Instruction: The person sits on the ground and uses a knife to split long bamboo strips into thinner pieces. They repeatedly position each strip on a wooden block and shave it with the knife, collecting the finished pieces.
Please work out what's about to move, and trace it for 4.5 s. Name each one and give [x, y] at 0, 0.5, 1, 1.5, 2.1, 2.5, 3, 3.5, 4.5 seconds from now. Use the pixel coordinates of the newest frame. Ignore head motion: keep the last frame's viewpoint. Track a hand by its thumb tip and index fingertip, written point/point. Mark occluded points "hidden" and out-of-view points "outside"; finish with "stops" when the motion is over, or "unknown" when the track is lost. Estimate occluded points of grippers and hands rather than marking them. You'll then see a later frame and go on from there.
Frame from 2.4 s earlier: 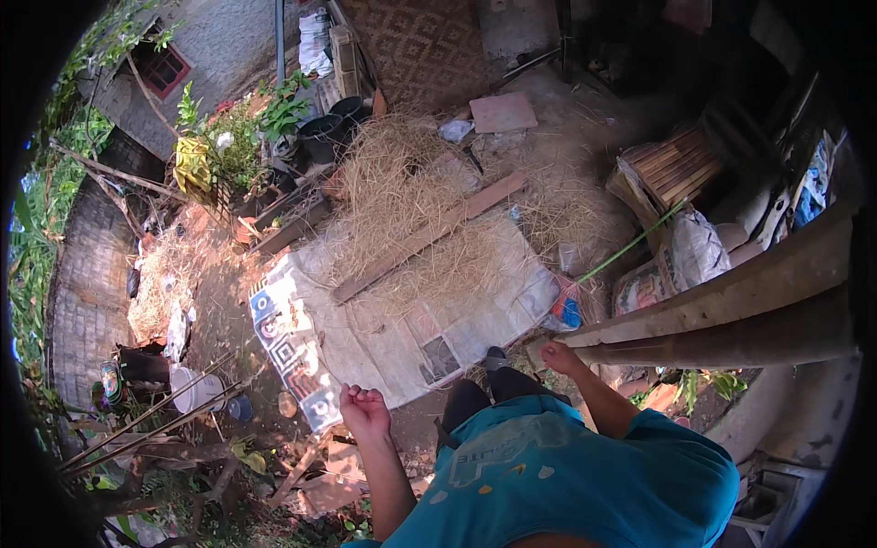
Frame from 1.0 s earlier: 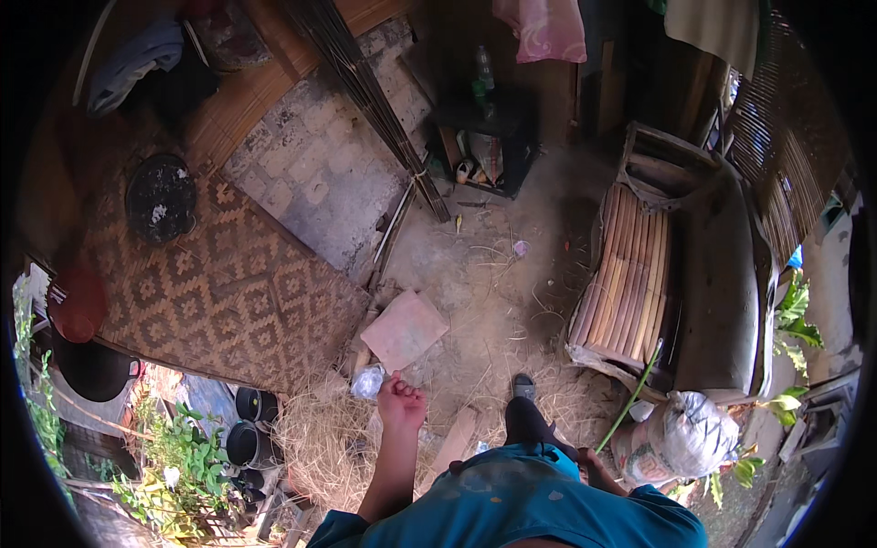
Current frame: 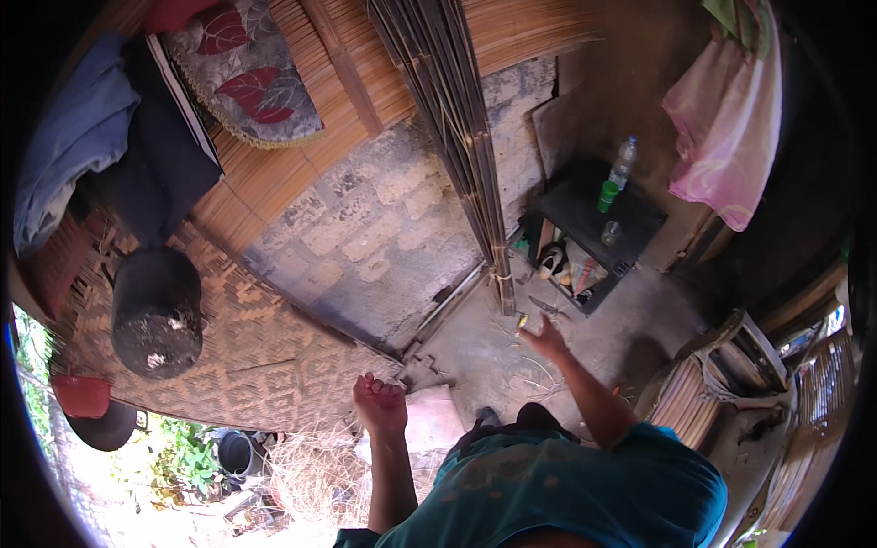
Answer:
bundle of long bamboo strips: [459, 137] [456, 137] [494, 148] [525, 157] [509, 264] [489, 361] [499, 471] outside outside
left hand: [358, 379]/[366, 383] [346, 426]/[351, 420] [445, 389]/[451, 380] [473, 386]/[475, 375] [584, 428]/[564, 453] [602, 496]/[586, 533] outside outside unknown
right hand: [515, 335]/[542, 314] [457, 175]/[492, 144] [489, 192]/[501, 167] [519, 188]/[518, 172] [551, 252]/[521, 247] [575, 343]/[532, 342] [559, 523]/[500, 525] outside outside

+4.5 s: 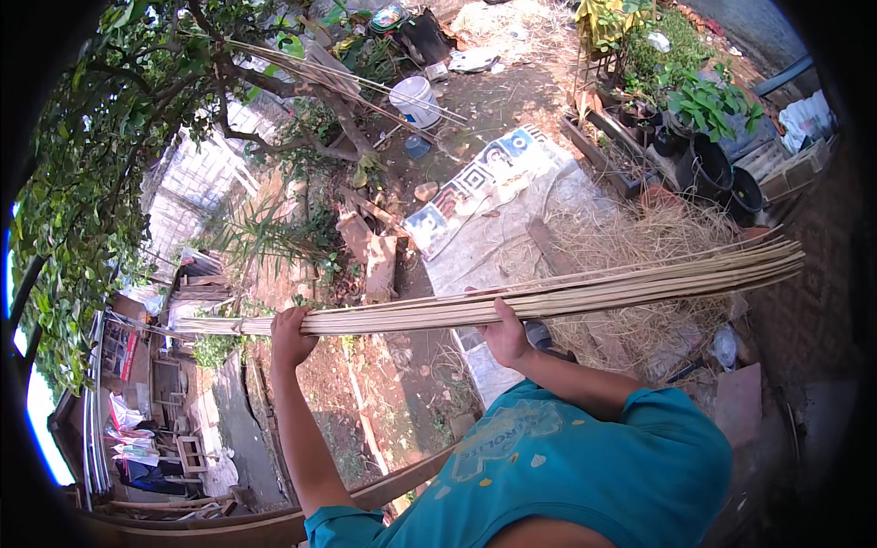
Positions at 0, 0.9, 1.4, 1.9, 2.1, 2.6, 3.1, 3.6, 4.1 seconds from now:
bundle of long bamboo strips: [459, 311] [447, 187] [443, 260] [460, 298] [462, 298] [500, 297] [566, 314] [588, 353] [605, 391]
left hand: [315, 333]/[310, 309] [377, 393]/[361, 392] [441, 386]/[420, 401] [467, 403]/[451, 402] [462, 395]/[458, 396] [497, 417]/[503, 431] [608, 412]/[605, 418] [629, 435]/[607, 446] [629, 446]/[620, 447]
right hand: [500, 297]/[478, 290] [469, 123]/[452, 131] [481, 235]/[486, 245] [645, 387]/[646, 394] [639, 452]/[634, 459] [696, 414]/[695, 418] [752, 368]/[751, 372] [763, 382]/[760, 381] [694, 371]/[692, 366]

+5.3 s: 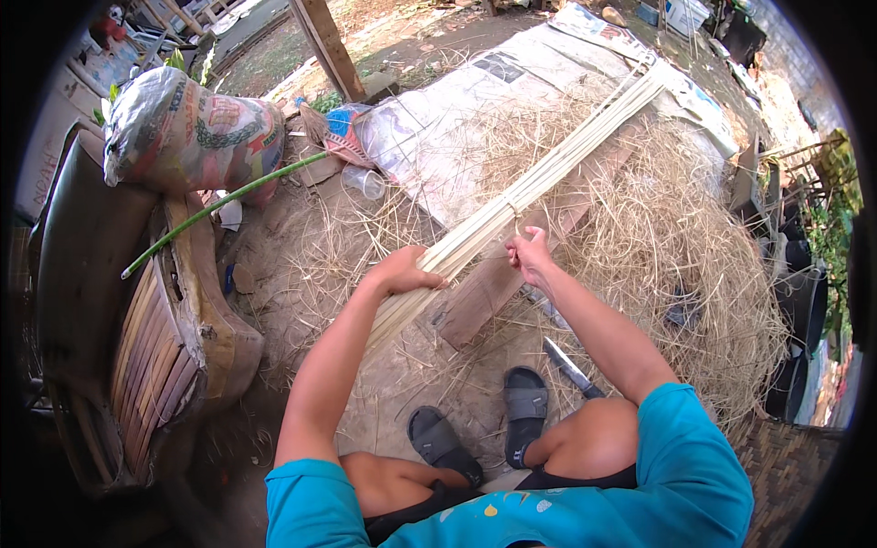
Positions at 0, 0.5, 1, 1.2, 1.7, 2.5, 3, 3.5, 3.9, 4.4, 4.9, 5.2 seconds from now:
bundle of long bamboo strips: [510, 203] [533, 196] [517, 195] [531, 193] [455, 226] stops
knife with wooden handle: [575, 374] [575, 374] [575, 374] [575, 374] [575, 374] [641, 348] [506, 356] [519, 365] [486, 344] [481, 333] [459, 341] [426, 410]
single bamboo strip with dark skin: hidden hidden hidden hidden hidden hidden hidden [490, 168] [479, 136] [544, 240] [538, 238] [535, 238]
left hand: [445, 285]/[428, 257] [452, 281]/[434, 249] [440, 282]/[420, 254] [441, 270]/[419, 241] [388, 210]/[368, 187] [423, 349]/[424, 354] [304, 322]/[289, 309] [427, 213]/[423, 210] [447, 157]/[434, 167] [540, 242]/[539, 246] [546, 237]/[545, 231] [553, 232]/[545, 230]
right hand: [513, 236]/[511, 238] [546, 207]/[546, 217] [520, 205]/[513, 215] [516, 230]/[517, 225] [569, 352]/[581, 340] [628, 359]/[625, 348] [521, 334]/[506, 331] [524, 363]/[502, 378] [501, 376]/[500, 354] [511, 369]/[504, 363] [507, 359]/[505, 347] [500, 380]/[495, 368]

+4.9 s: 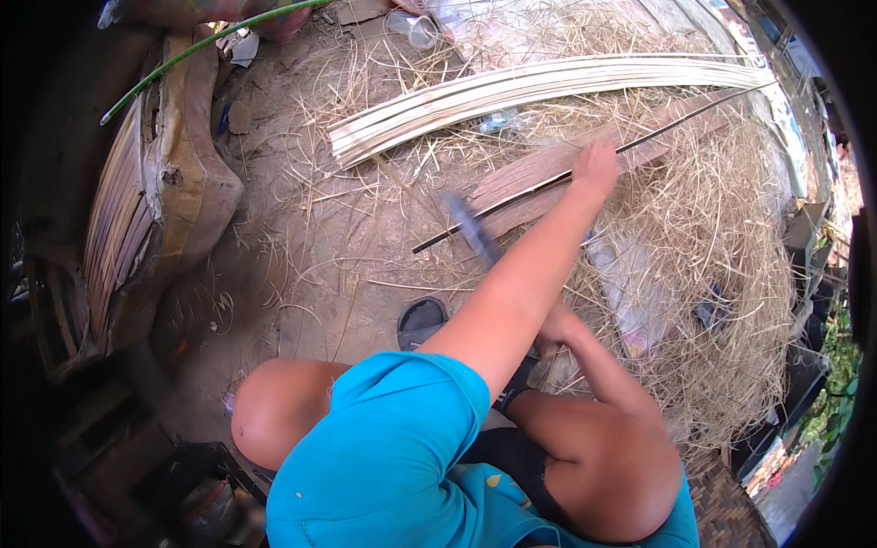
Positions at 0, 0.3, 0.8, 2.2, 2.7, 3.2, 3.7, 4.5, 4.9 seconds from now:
knife with wooden handle: [477, 238] [412, 313] [508, 204] [471, 243] [564, 247] [566, 235] [575, 229] [646, 201] [545, 207]
single bamboo strip with dark skin: [603, 156] [600, 155] [587, 160] [585, 167] [605, 170] [608, 174] [595, 166] [602, 167] [599, 158]
left hand: [611, 159]/[610, 153] [621, 158]/[611, 152] [619, 147]/[609, 151] [622, 161]/[606, 162] [518, 160]/[521, 147] [426, 263]/[426, 257] [431, 243]/[424, 243] [421, 249]/[417, 265] [427, 248]/[418, 257]
right hand: [526, 280]/[526, 264] [511, 304]/[508, 286] [515, 288]/[518, 262] [499, 310]/[496, 285] [544, 270]/[548, 266] [561, 271]/[578, 259] [587, 274]/[603, 240] [591, 238]/[598, 231] [553, 248]/[563, 234]

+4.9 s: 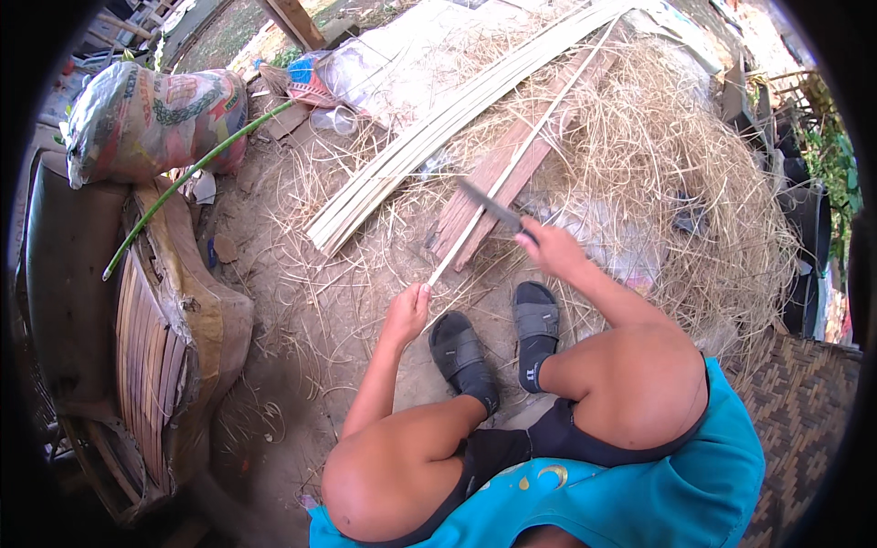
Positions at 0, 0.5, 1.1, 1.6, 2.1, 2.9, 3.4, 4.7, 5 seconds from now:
knife with wooden handle: [499, 211] [476, 266] [518, 196] [470, 271] [460, 285] [544, 179] [469, 270] [501, 222] [572, 156]
single bamboo strip with dark skin: [521, 151] [527, 166] [525, 156] [524, 161] [522, 154] [513, 176] [506, 183] [473, 219] [467, 234]
left hand: [424, 290]/[421, 302] [424, 301]/[414, 307] [406, 309]/[403, 324] [421, 302]/[411, 313] [422, 301]/[417, 318] [407, 330]/[406, 340] [395, 343]/[393, 363] [394, 315]/[388, 329] [367, 352]/[362, 366]
right hand: [523, 241]/[527, 227] [525, 250]/[528, 235] [540, 221]/[544, 209] [508, 279]/[508, 259] [529, 241]/[530, 228] [545, 214]/[548, 201] [546, 190]/[550, 180] [541, 227]/[544, 214] [576, 192]/[581, 186]

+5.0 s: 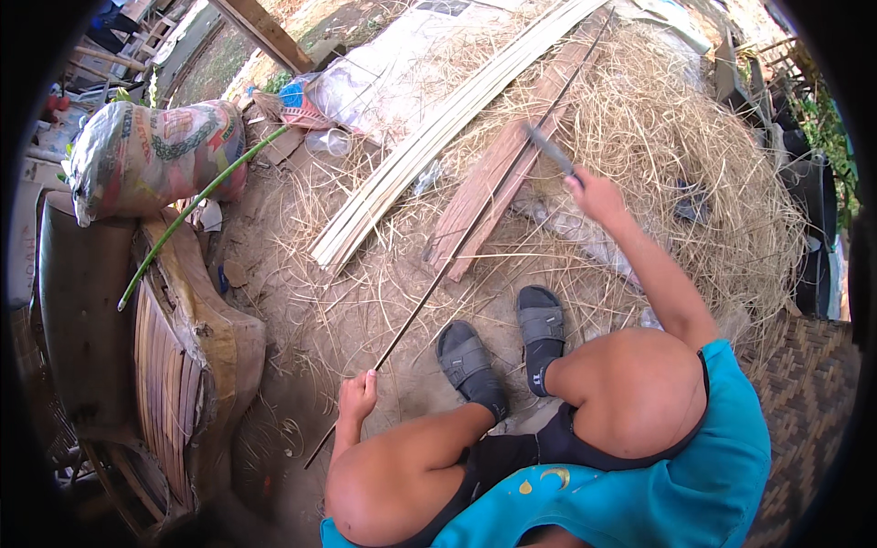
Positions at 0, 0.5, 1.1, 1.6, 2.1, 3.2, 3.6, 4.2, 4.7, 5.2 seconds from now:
knife with wooden handle: [555, 155] [552, 159] [501, 199] [517, 190] [607, 125] [498, 206] [477, 252] [485, 251] [616, 133] [522, 168]
single bamboo strip with dark skin: [459, 247] [467, 245] [454, 250] [458, 244] [454, 258] [450, 255] [449, 259] [443, 279] [430, 294] [447, 257]
left hand: [375, 369]/[372, 383] [410, 336]/[401, 341] [385, 350]/[387, 369] [380, 353]/[379, 368] [382, 355]/[375, 365] [413, 314]/[408, 331] [400, 337]/[397, 355] [416, 322]/[404, 331] [388, 366]/[382, 375] [401, 338]/[399, 358]
right hand: [563, 191]/[568, 184] [558, 191]/[562, 186] [531, 221]/[534, 208] [529, 238]/[528, 220] [606, 152]/[611, 156] [531, 231]/[535, 222] [519, 251]/[519, 236] [505, 286]/[502, 261] [605, 165]/[614, 163] [529, 212]/[530, 196]

